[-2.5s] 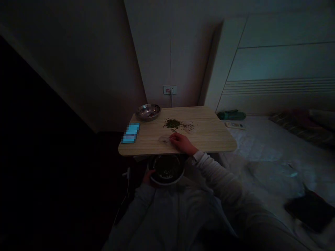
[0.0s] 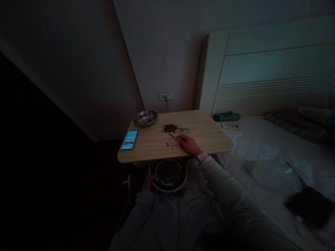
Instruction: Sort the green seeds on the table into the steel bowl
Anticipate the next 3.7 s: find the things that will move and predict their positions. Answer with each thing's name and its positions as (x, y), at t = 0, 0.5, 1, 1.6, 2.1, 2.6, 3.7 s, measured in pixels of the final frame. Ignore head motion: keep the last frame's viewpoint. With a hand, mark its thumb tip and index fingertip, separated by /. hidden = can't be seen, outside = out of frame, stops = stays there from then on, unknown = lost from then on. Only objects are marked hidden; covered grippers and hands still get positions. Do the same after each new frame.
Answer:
clear plastic scraper: (173, 142) (180, 141) (176, 144) (173, 146) (168, 152) (172, 141) (170, 145)
right hand: (179, 139)/(175, 138) (185, 138)/(181, 138) (182, 141)/(179, 141) (179, 143)/(178, 145) (172, 148)/(171, 149) (178, 138)/(176, 141) (174, 142)/(173, 145)

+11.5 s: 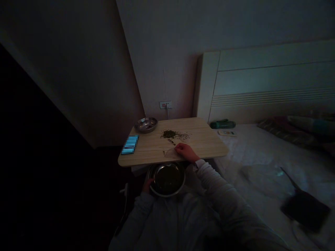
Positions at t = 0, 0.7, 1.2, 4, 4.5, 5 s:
clear plastic scraper: (171, 152) (169, 152) (169, 151) (180, 149) (186, 142) (172, 143)
right hand: (175, 150)/(175, 151) (173, 149)/(172, 150) (173, 149)/(171, 148) (186, 148)/(188, 151) (192, 142)/(193, 145) (176, 141)/(176, 143)

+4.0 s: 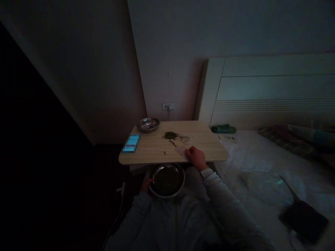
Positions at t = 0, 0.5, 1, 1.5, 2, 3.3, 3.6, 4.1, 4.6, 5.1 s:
clear plastic scraper: (181, 151) (187, 144) (173, 144) (170, 146) (170, 149) (171, 150) (170, 152) stops
right hand: (187, 150)/(188, 153) (193, 144)/(194, 147) (178, 142)/(177, 144) (176, 147)/(173, 144) (176, 148)/(173, 144) (176, 147)/(174, 147) (176, 148)/(174, 148) (176, 149)/(173, 150) (176, 150)/(173, 151) (176, 149)/(173, 149)

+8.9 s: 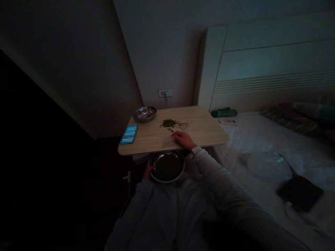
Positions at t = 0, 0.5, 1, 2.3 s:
clear plastic scraper: (168, 142) (168, 142) (167, 143) (168, 132)
right hand: (175, 137)/(171, 137) (174, 137)/(170, 137) (174, 138)/(170, 138) (175, 132)/(173, 129)

